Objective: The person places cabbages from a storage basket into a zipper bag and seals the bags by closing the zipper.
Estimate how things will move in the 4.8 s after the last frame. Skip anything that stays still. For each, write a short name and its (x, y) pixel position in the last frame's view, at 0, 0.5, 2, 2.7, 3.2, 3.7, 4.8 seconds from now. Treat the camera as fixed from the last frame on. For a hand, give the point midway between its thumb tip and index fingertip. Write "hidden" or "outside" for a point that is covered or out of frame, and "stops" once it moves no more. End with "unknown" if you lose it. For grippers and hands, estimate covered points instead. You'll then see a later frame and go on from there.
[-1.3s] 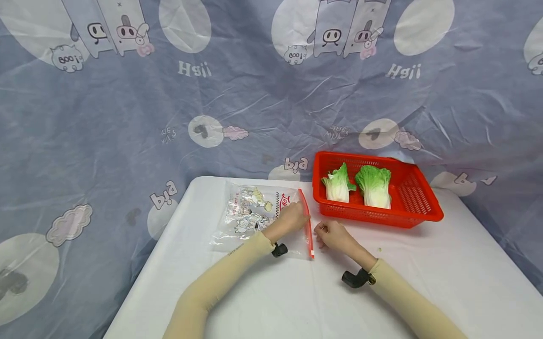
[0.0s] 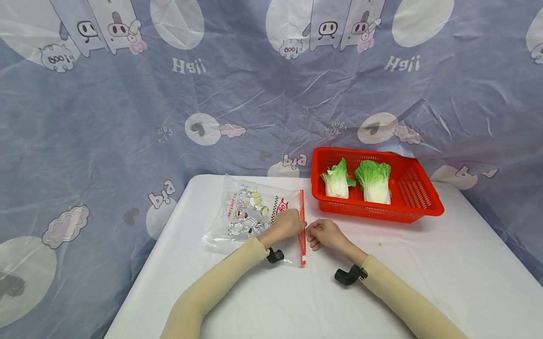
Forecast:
clear zipper bag with red zip: (257, 221) (254, 219) (248, 222) (248, 223) (247, 225) (246, 226) (255, 218)
smaller napa cabbage: (338, 180) (338, 180) (338, 180) (338, 180) (332, 179) (334, 176) (316, 178)
left hand: (306, 225) (297, 213) (286, 204) (292, 207) (293, 209) (289, 209) (289, 190)
right hand: (314, 232) (307, 223) (322, 191) (346, 180) (341, 185) (343, 184) (322, 191)

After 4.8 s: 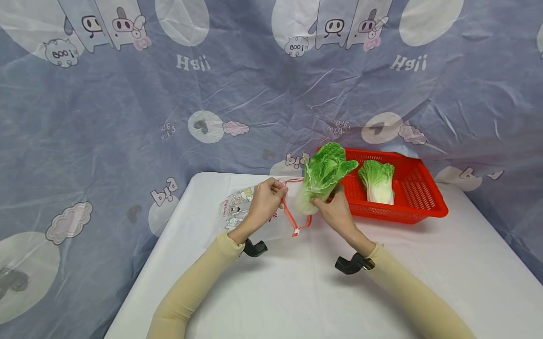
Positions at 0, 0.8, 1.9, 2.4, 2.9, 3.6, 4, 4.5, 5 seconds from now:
clear zipper bag with red zip: (259, 217) (262, 217) (264, 224) (263, 224) (262, 224) (284, 209) (285, 199) (277, 190) (254, 198)
smaller napa cabbage: (321, 178) (304, 209) (283, 225) (278, 225) (273, 218) (286, 210) (286, 215) (278, 209) (247, 199)
left hand: (292, 190) (298, 192) (310, 205) (303, 202) (299, 219) (262, 207) (258, 174) (245, 158) (239, 190)
right hand: (326, 190) (311, 215) (296, 222) (312, 226) (323, 209) (333, 192) (338, 170) (323, 158) (296, 174)

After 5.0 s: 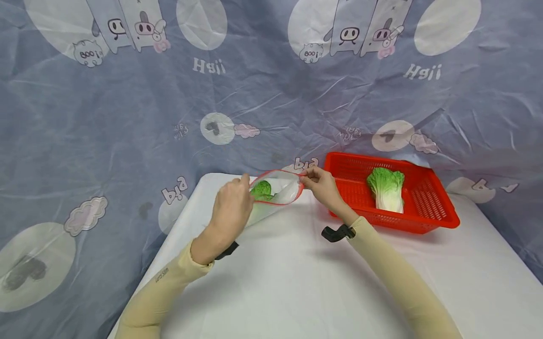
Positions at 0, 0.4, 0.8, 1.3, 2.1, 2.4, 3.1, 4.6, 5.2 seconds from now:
clear zipper bag with red zip: (265, 200) (263, 214) (269, 220) (270, 220) (267, 220) (266, 217) (265, 213) (266, 221) (267, 223)
larger napa cabbage: (387, 190) (387, 190) (387, 190) (388, 188) (388, 181) (390, 170) (350, 179) (295, 223) (283, 231)
left hand: (251, 191) (296, 202) (309, 212) (307, 216) (305, 214) (304, 209) (300, 202) (306, 203) (309, 210)
right hand: (306, 177) (319, 197) (354, 188) (396, 189) (397, 189) (400, 176) (355, 187) (302, 223) (293, 226)

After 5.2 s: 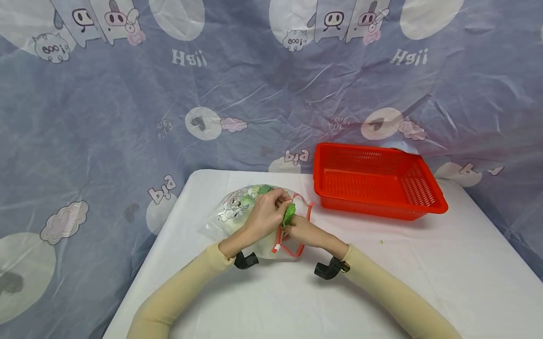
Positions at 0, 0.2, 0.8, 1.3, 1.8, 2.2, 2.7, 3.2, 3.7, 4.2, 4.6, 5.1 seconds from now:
clear zipper bag with red zip: (255, 220) (259, 222) (259, 224) (261, 221) (269, 218) (287, 196) (293, 201) (283, 193) (260, 191) (263, 204) (264, 210) (270, 212)
smaller napa cabbage: (243, 203) (247, 204) (241, 206) (247, 207) hidden hidden hidden (282, 217) (254, 217) (261, 223) (266, 229) (274, 237)
larger napa cabbage: (271, 228) (266, 225) (266, 227) (266, 218) (271, 218) (288, 196) (293, 205) (281, 190) (260, 190) (267, 200) (266, 208) (278, 212)
left hand: (297, 205) (301, 209) (294, 203) (293, 227) (274, 244) (259, 188) (270, 211) (247, 171) (240, 154) (277, 176) (276, 182) (262, 172)
right hand: (283, 222) (281, 219) (304, 228) (315, 213) (322, 199) (342, 169) (336, 170) (340, 165) (324, 178) (289, 177) (284, 188) (296, 193)

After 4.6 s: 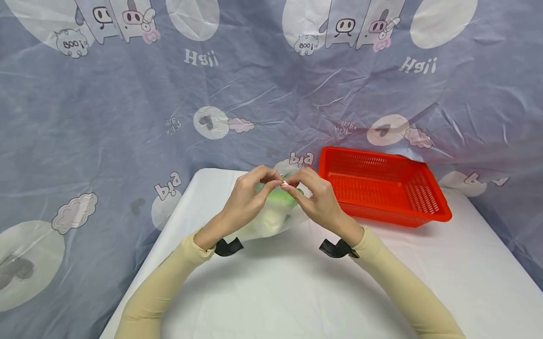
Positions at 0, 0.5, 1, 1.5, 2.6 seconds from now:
clear zipper bag with red zip: (271, 209) (277, 212) (275, 210) (267, 210) (251, 205)
smaller napa cabbage: (273, 228) (281, 236) (276, 235) (258, 236) hidden
larger napa cabbage: (274, 207) (286, 212) (280, 210) (267, 210) (249, 200)
left hand: (285, 182) (271, 172) (255, 166) (235, 160) (254, 227)
right hand: (292, 188) (304, 194) (308, 203) (331, 213) (300, 190)

